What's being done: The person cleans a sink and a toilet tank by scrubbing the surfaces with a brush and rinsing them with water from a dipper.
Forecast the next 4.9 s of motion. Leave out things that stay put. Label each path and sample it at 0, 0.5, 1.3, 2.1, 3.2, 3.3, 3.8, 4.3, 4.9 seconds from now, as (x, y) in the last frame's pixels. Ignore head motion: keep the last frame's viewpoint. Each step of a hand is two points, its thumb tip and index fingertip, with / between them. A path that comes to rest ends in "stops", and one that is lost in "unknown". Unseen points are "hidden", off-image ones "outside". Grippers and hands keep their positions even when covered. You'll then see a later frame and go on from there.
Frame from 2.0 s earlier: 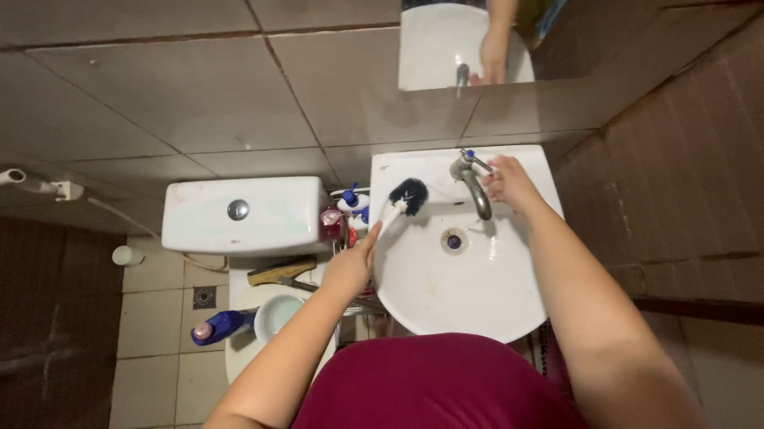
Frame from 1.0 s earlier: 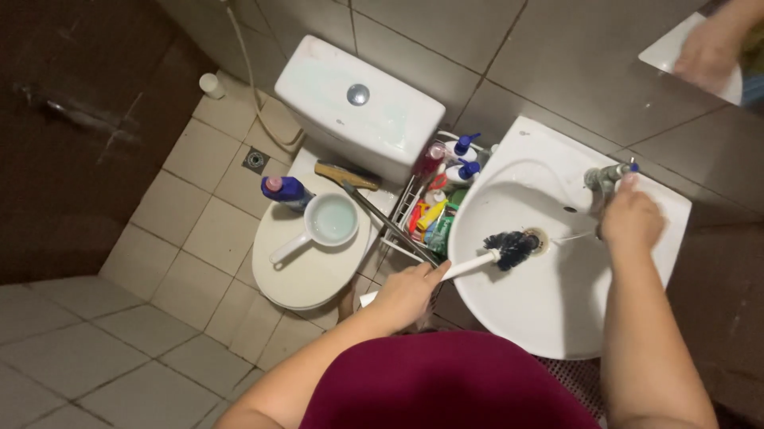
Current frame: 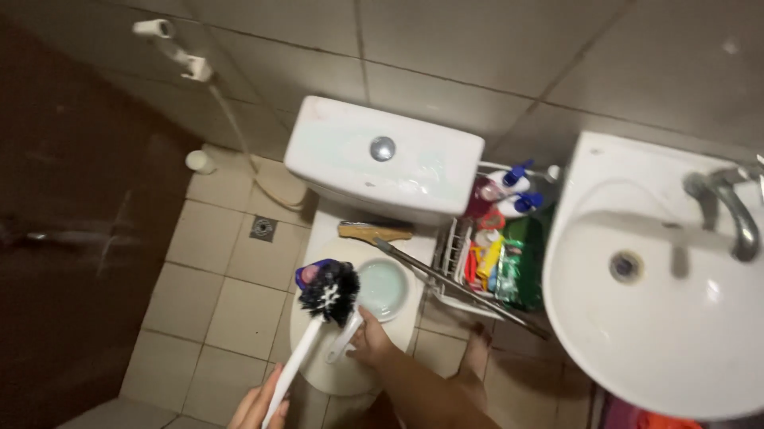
toilet brush with black bristles and white handle: (308, 340) (343, 314) (640, 293) (670, 281) (649, 220) (644, 215) (678, 216) (733, 212) (686, 235)
white plastic water dipper: (378, 293) (421, 307) outside outside outside outside outside outside outside
left hand: (283, 398)/(278, 370) (324, 375)/(321, 333) (601, 367)/(606, 308) (627, 342)/(634, 297) (605, 259)/(632, 223) (607, 254)/(638, 221) (627, 251)/(667, 222) (685, 218)/(729, 200) (625, 256)/(671, 232)
right hand: (363, 308)/(344, 320) (434, 347)/(429, 350) outside outside outside outside outside outside outside

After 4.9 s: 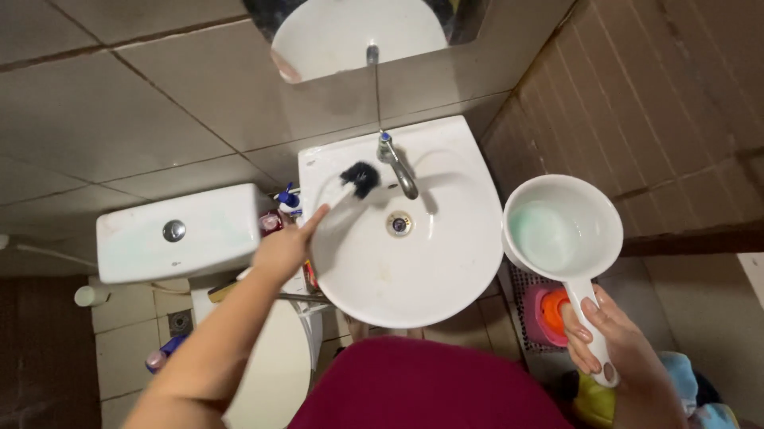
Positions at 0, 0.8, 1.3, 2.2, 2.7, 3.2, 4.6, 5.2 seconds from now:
toilet brush with black bristles and white handle: (333, 205) (435, 176) (462, 170) (457, 183) (450, 295) (436, 279) (344, 231) (311, 223)
white plastic water dipper: (563, 237) (552, 211) (563, 207) (563, 202) (567, 199) (571, 200) (498, 197) (502, 184)
left hand: (303, 243)/(323, 208) (423, 215)/(429, 193) (445, 200)/(448, 170) (433, 221)/(444, 194) (431, 306)/(443, 280) (415, 289)/(433, 268) (333, 237)/(360, 222) (295, 234)/(326, 215)
right hand: (589, 296)/(562, 293) (581, 267)/(560, 266) (594, 258)/(570, 250) (598, 256)/(572, 245) (600, 253)/(574, 249) (591, 267)/(578, 263) (498, 247)/(504, 247) (509, 242)/(512, 241)

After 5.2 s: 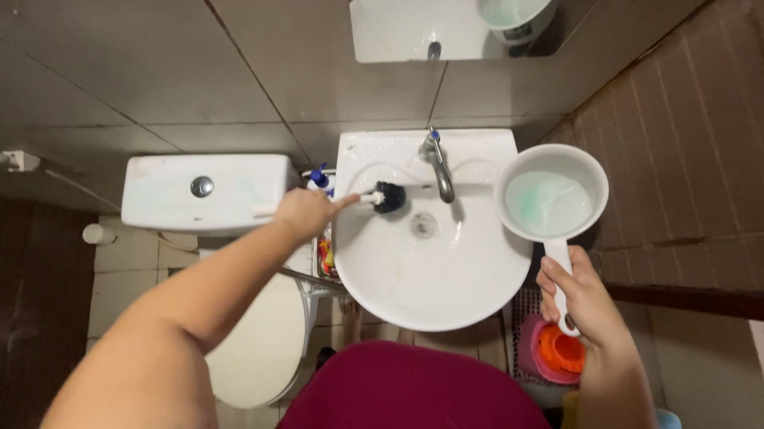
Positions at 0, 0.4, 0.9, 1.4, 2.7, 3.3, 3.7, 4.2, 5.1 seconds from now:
toilet brush with black bristles and white handle: (346, 201) (340, 205) (373, 253) (336, 221) (345, 201) (360, 210) (337, 206) (335, 212) (349, 258)
white plastic water dipper: (552, 201) (554, 205) (533, 176) (518, 163) (549, 194) (520, 195) (527, 208) (562, 243) (571, 268)
left hand: (329, 209)/(361, 196) (320, 220)/(348, 203) (351, 268)/(380, 241) (318, 262)/(321, 228) (337, 235)/(338, 204) (350, 237)/(360, 201) (324, 236)/(336, 200) (309, 247)/(326, 215) (348, 261)/(351, 249)
right hand: (548, 259)/(548, 259) (550, 261)/(549, 263) (517, 223)/(525, 220) (508, 207)/(515, 205) (561, 250)/(552, 246) (554, 230)/(547, 237) (550, 262)/(538, 259) (568, 305)/(558, 300) (568, 333)/(557, 312)

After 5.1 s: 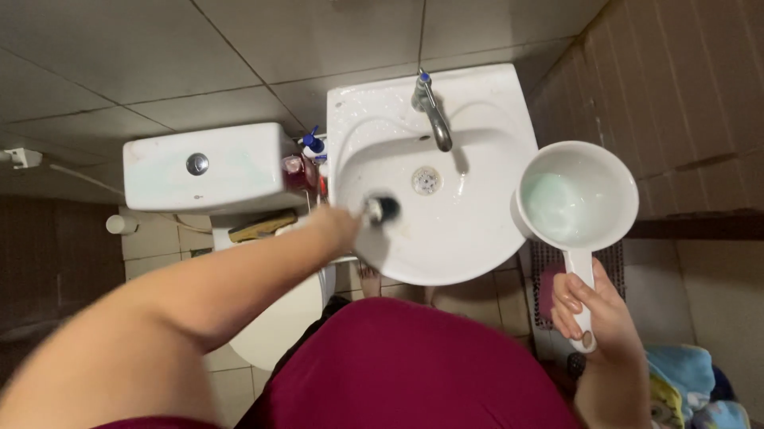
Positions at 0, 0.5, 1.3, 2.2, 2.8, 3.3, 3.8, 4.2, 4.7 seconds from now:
toilet brush with black bristles and white handle: (346, 222) (332, 217) (375, 270) (457, 224) (398, 275) (410, 269) (432, 264) (480, 244) (444, 228)
white plastic water dipper: (575, 206) (568, 204) (569, 207) (599, 220) (591, 188) (601, 198) (610, 183) (614, 168) (587, 156)
left hand: (344, 225)/(348, 213) (316, 243)/(318, 224) (341, 275)/(366, 254) (432, 245)/(442, 228) (380, 287)/(403, 266) (391, 278)/(418, 255) (393, 265)/(433, 256) (450, 238)/(478, 226) (425, 245)/(447, 216)
right hand: (573, 275)/(562, 254) (569, 271)/(555, 245) (565, 275)/(553, 250) (599, 289)/(583, 265) (595, 258)/(574, 238) (606, 269)/(590, 247) (618, 257)/(592, 235) (627, 245)/(598, 222) (598, 229)/(585, 216)

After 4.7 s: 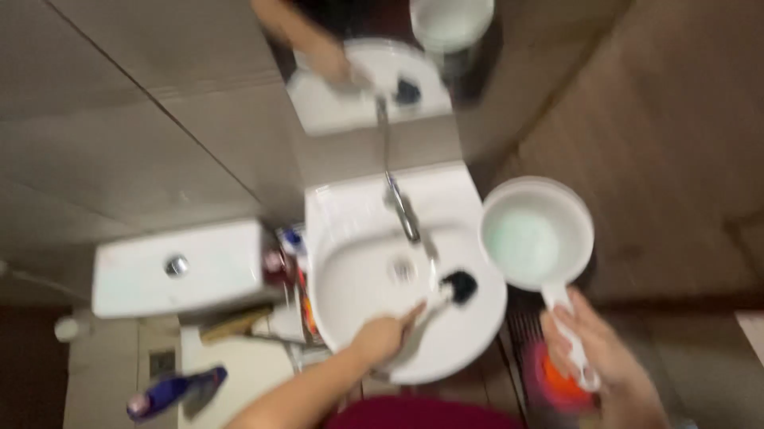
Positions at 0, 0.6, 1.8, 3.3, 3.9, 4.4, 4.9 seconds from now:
toilet brush with black bristles and white handle: (425, 310) (393, 311) (370, 332) (370, 283) (374, 311) (331, 282) (318, 325)
white plastic water dipper: (537, 242) (492, 208) (481, 208) (452, 201) (481, 219) (480, 220) (462, 214)
left hand: (409, 327)/(426, 297) (364, 335)/(384, 305) (358, 336)/(379, 322) (357, 304)/(369, 279) (368, 323)/(378, 293) (323, 307)/(342, 277) (307, 348)/(329, 314)
right hand: (558, 304)/(546, 293) (511, 248)/(497, 251) (505, 247)/(499, 256) (477, 243)/(471, 250) (506, 261)/(498, 266) (503, 260)/(493, 261) (470, 268)/(477, 261)

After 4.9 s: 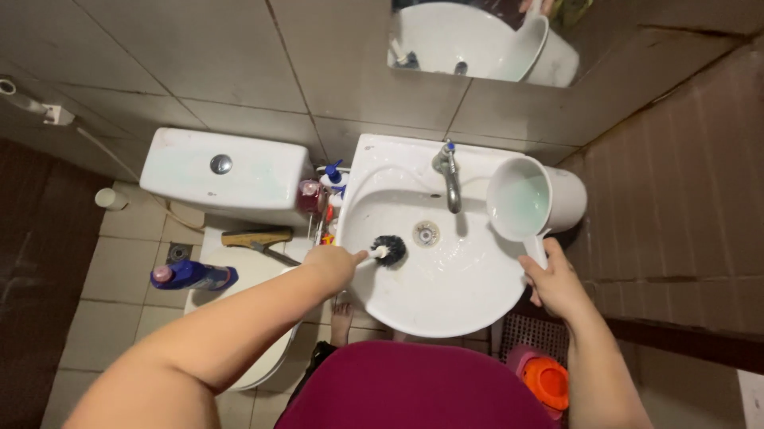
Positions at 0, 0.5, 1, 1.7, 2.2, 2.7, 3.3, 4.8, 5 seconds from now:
toilet brush with black bristles and white handle: (355, 259) (389, 232) (371, 240) (404, 225) (335, 212) (414, 195) (403, 205) (271, 211) (193, 213)
white plastic water dipper: (534, 204) (542, 201) (549, 210) (555, 228) (577, 232) (580, 238) (563, 220) (323, 194) (290, 182)
left hand: (339, 274)/(367, 252) (375, 241)/(393, 224) (354, 253)/(380, 230) (392, 243)/(415, 218) (322, 224)/(348, 210) (395, 204)/(435, 193) (381, 216)/(415, 198) (264, 263)/(250, 224) (203, 249)/(183, 221)
right hand: (521, 258)/(529, 254) (525, 257)/(538, 249) (531, 275)/(546, 263) (544, 287)/(549, 288) (563, 295)/(565, 296) (571, 297)/(572, 294) (557, 278)/(557, 278) (347, 230)/(343, 238) (316, 215)/(314, 226)

